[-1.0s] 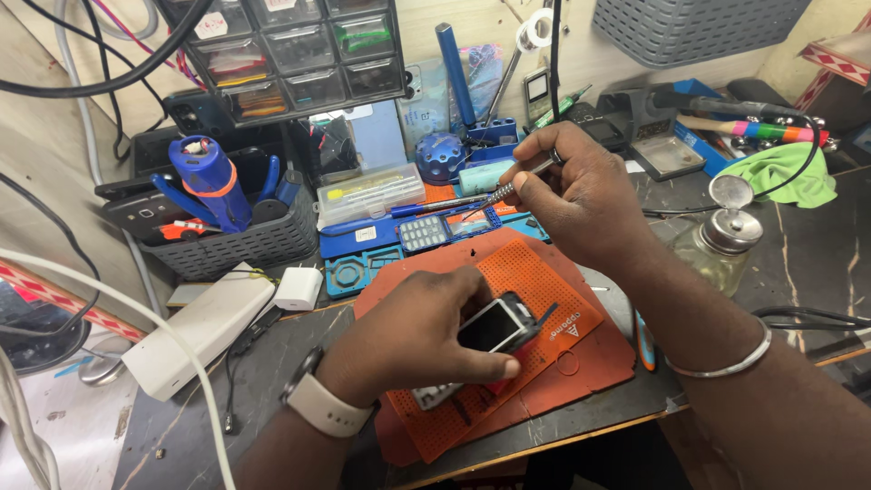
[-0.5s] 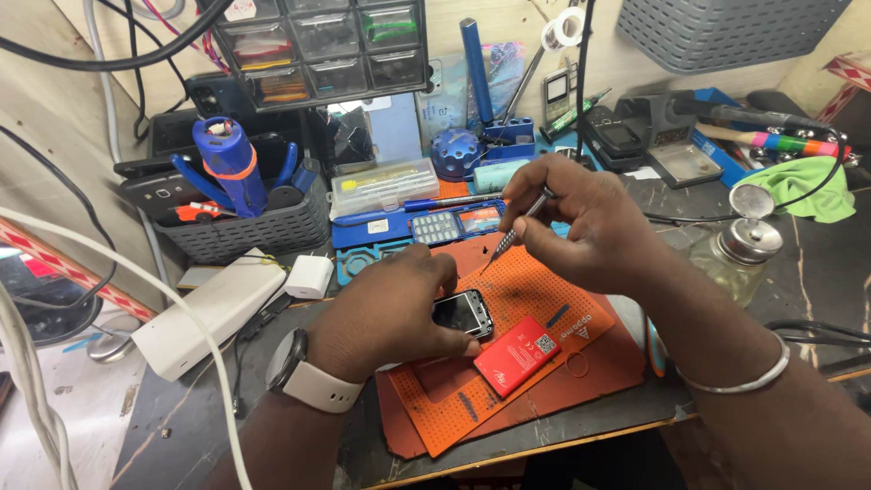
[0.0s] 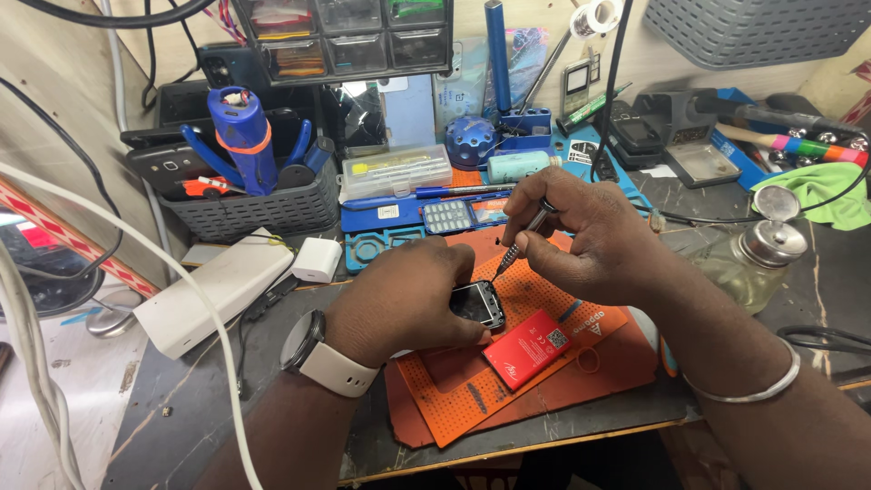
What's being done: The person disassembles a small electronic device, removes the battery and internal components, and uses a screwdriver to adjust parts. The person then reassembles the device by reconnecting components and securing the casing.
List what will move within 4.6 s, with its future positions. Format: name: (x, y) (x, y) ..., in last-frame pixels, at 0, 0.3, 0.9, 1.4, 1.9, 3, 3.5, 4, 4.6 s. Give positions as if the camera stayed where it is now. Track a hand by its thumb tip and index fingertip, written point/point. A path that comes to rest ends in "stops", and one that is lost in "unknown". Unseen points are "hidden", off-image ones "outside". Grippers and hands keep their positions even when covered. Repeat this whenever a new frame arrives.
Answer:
small keypad phone with casing removed: (456, 313) (456, 314) (458, 313) (459, 312) (457, 314) (438, 323) stops
metal precision screwdriver: (524, 238) (521, 242) (492, 241) (502, 238) (500, 238) (508, 214) (511, 210) (516, 203) (518, 202)
left hand: (479, 343)/(458, 287) (481, 343)/(459, 286) (480, 348)/(454, 295) (476, 345)/(448, 294) (477, 348)/(449, 293) (440, 256)/(438, 252) (446, 263)/(449, 249) (466, 269)/(464, 260) (466, 261)/(467, 253)
right hand: (521, 239)/(518, 215) (517, 245)/(516, 223) (484, 259)/(478, 215) (496, 257)/(503, 218) (498, 258)/(497, 221) (500, 221)/(512, 195) (499, 219)/(510, 190) (506, 212)/(519, 180) (511, 206)/(527, 173)

